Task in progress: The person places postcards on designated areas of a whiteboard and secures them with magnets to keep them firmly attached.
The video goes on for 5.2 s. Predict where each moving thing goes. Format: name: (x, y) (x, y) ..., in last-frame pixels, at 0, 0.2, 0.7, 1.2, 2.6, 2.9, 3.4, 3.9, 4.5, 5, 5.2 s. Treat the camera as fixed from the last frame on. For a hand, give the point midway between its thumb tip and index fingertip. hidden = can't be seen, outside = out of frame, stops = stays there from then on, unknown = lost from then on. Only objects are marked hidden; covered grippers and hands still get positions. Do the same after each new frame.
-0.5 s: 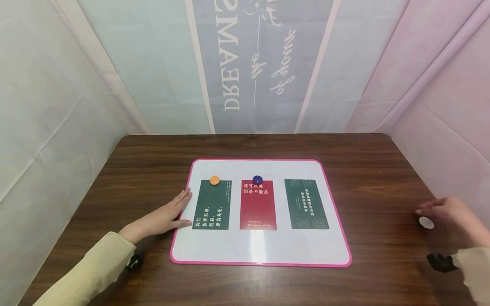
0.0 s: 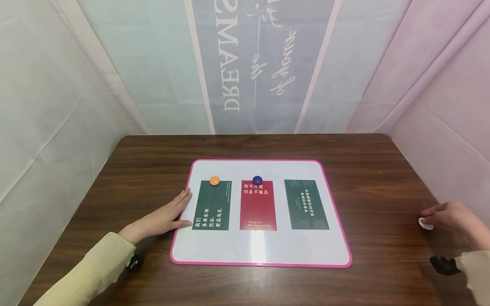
white round magnet: (426, 224) (425, 224) (424, 223) (420, 223) (387, 209) (379, 206) (365, 197) (350, 191) (334, 183) (323, 181) (320, 179)

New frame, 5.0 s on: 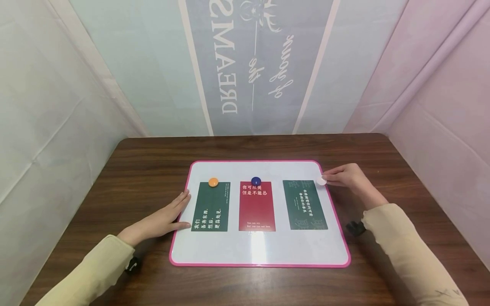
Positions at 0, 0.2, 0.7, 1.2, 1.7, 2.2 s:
white round magnet: (321, 181) (318, 179) (310, 179) (303, 179) stops
right hand: (329, 177) (325, 176) (318, 174) (311, 175) stops

